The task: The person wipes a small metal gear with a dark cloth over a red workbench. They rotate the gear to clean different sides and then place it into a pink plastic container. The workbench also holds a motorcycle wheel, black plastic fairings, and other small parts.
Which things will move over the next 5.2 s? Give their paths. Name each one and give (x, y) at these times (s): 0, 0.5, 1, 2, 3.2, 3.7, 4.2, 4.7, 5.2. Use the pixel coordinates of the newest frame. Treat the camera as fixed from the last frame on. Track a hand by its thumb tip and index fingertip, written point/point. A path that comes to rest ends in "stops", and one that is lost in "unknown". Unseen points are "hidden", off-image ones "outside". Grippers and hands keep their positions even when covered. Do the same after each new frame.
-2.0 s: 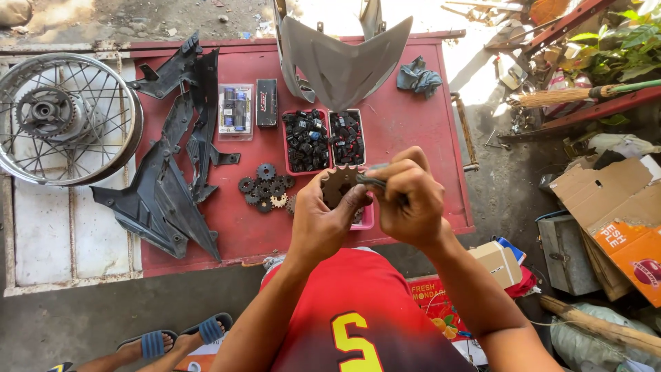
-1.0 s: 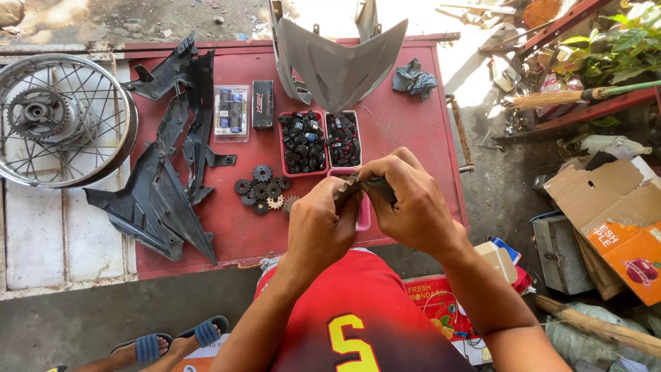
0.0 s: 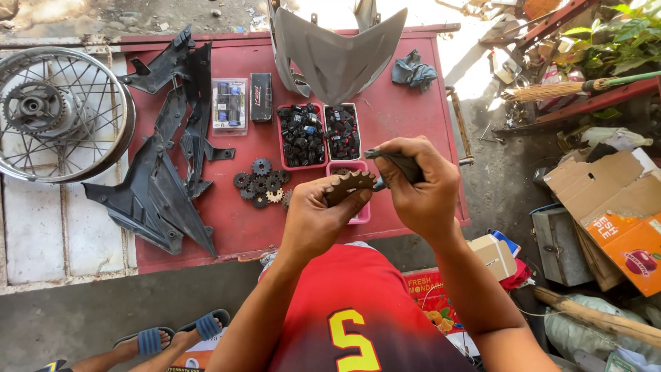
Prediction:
dark grey cloth: (398, 167) (398, 175) (385, 186) (377, 180) (396, 167) (383, 180) (389, 190) (392, 204) (388, 201)
left hand: (370, 195)/(369, 187) (370, 190)/(371, 188) (371, 193)/(362, 199) (361, 196)/(351, 192) (367, 185)/(362, 204) (364, 186)/(360, 198) (361, 188)/(363, 182) stops
right hand: (377, 153)/(383, 152) (378, 162)/(372, 159) (373, 178)/(363, 155) (355, 180)/(360, 161) (374, 158)/(385, 151) (364, 172)/(364, 156) (370, 177)/(367, 172) (385, 176)/(379, 166) (383, 175)/(384, 171)

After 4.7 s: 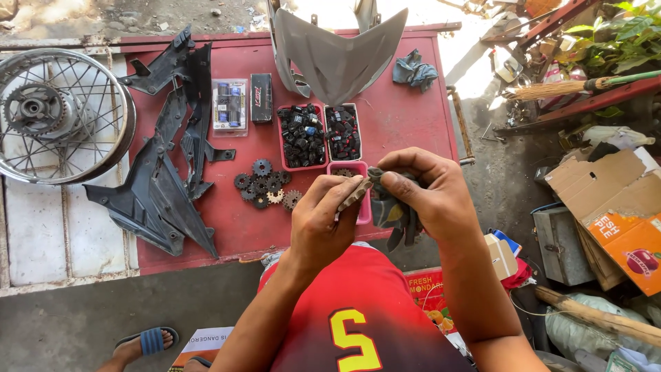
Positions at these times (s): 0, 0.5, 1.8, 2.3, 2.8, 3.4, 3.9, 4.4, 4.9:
small brown metal gear: (353, 196) (354, 200) (343, 187) (339, 192) (344, 198) stops
dark grey cloth: (393, 207) (389, 203) (378, 183) (367, 183) (382, 200) (369, 191) (370, 194) (380, 191) (373, 193)
left hand: (358, 190)/(365, 180) (359, 194)/(365, 183) (361, 191)/(362, 199) (353, 187)/(353, 191) (353, 193)/(358, 189) (354, 194)/(354, 192) (355, 200)/(352, 198) (359, 199)/(356, 200) (350, 191)/(353, 183)
right hand: (386, 178)/(380, 168) (384, 177)/(385, 173) (358, 171)/(361, 169) (360, 178)/(351, 160) (364, 187)/(357, 177) (363, 185)/(358, 174) (354, 189)/(354, 182) (368, 170)/(369, 172) (361, 174)/(361, 167)

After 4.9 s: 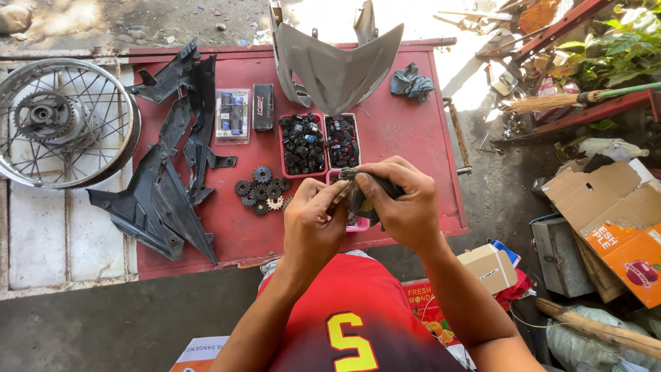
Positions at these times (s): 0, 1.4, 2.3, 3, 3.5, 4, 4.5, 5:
dark grey cloth: (369, 194) (375, 198) (389, 193) (370, 207) (376, 214) (368, 192) (368, 202) (363, 199)
right hand: (358, 176)/(357, 169) (364, 184)/(368, 188) (394, 172)/(386, 169) (365, 192)/(366, 178) (365, 198)/(364, 190) (354, 183)/(358, 181) (362, 180)/(360, 164) (352, 196)/(344, 175)

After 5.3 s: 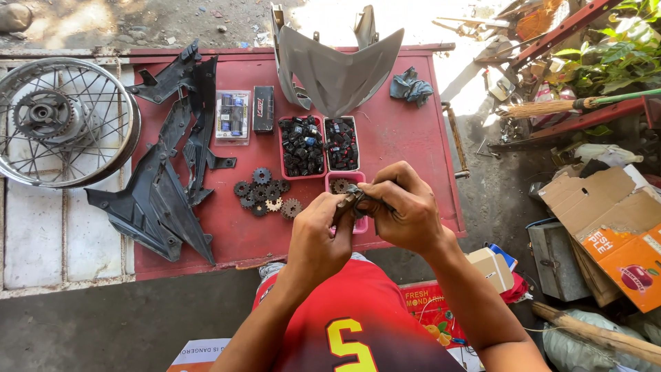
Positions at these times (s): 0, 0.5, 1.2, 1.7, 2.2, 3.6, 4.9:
small brown metal gear: (344, 209) (341, 199) (348, 204) (357, 201) (354, 202) (348, 214) (343, 201)
dark grey cloth: (362, 200) (386, 201) (376, 210) (383, 211) (388, 207) (374, 209) (366, 202)
left hand: (357, 207)/(358, 201) (351, 198)/(351, 195) (350, 200)/(357, 184) (353, 202)/(366, 178) (352, 205)/(363, 180) (366, 213)/(365, 201) (357, 195)/(357, 186)
right hand: (357, 191)/(364, 192) (387, 176)/(377, 165) (370, 190)/(367, 179) (375, 188)/(369, 179) (368, 198)/(374, 178) (363, 197)/(365, 183) (359, 177)/(353, 169)

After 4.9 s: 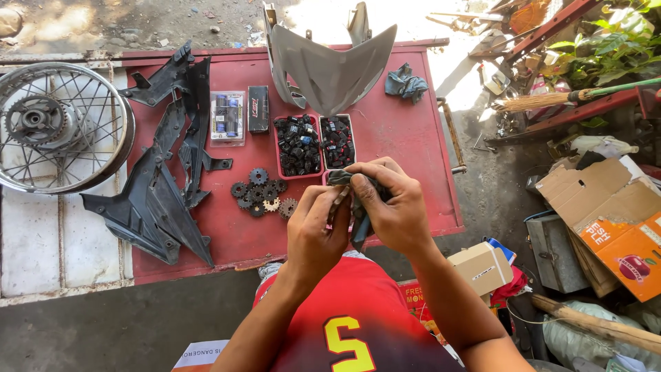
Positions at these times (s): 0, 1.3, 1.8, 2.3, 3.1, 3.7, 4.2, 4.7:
small brown metal gear: (337, 202) (323, 193) (330, 199) (332, 203) (327, 205) (327, 202) (329, 205) (330, 196)
dark grey cloth: (359, 202) (354, 193) (357, 199) (351, 195) (353, 195) (351, 188) (349, 193) (366, 187)
left hand: (350, 195)/(350, 186) (336, 192)/(329, 181) (341, 194)/(341, 186) (343, 202)/(342, 195) (342, 196)/(345, 197) (345, 203)/(345, 199) (341, 194)/(342, 206) (344, 201)/(340, 204)
right hand: (352, 177)/(345, 169) (335, 188)/(342, 184) (342, 190)/(340, 172) (341, 191)/(343, 186) (339, 195)/(338, 169) (338, 183)/(341, 176) (330, 193)/(332, 173) (362, 169)/(360, 178)

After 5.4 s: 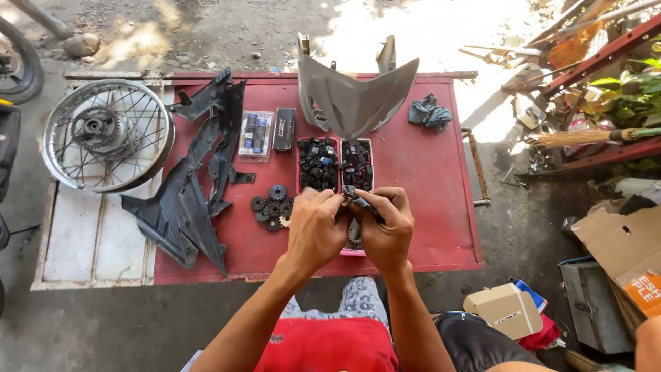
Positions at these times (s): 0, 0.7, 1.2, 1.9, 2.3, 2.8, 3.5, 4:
small brown metal gear: (342, 207) (332, 180) (328, 195) (325, 196) (318, 197) (309, 208) (334, 242) (327, 248)
dark grey cloth: (360, 202) (359, 186) (340, 188) (334, 187) (337, 192) (326, 200) (354, 224) (340, 241)
left hand: (352, 209)/(348, 210) (343, 183)/(336, 182) (337, 195)/(336, 199) (334, 194)/(331, 201) (330, 193)/(329, 196) (321, 202)/(321, 205) (351, 251)/(341, 256) (349, 266)/(342, 273)
right hand: (353, 201)/(355, 192) (359, 174)/(361, 174) (333, 185)/(335, 180) (328, 187)/(330, 178) (327, 191)/(331, 192) (320, 201)/(315, 184) (343, 221)/(341, 210) (340, 241)/(342, 241)

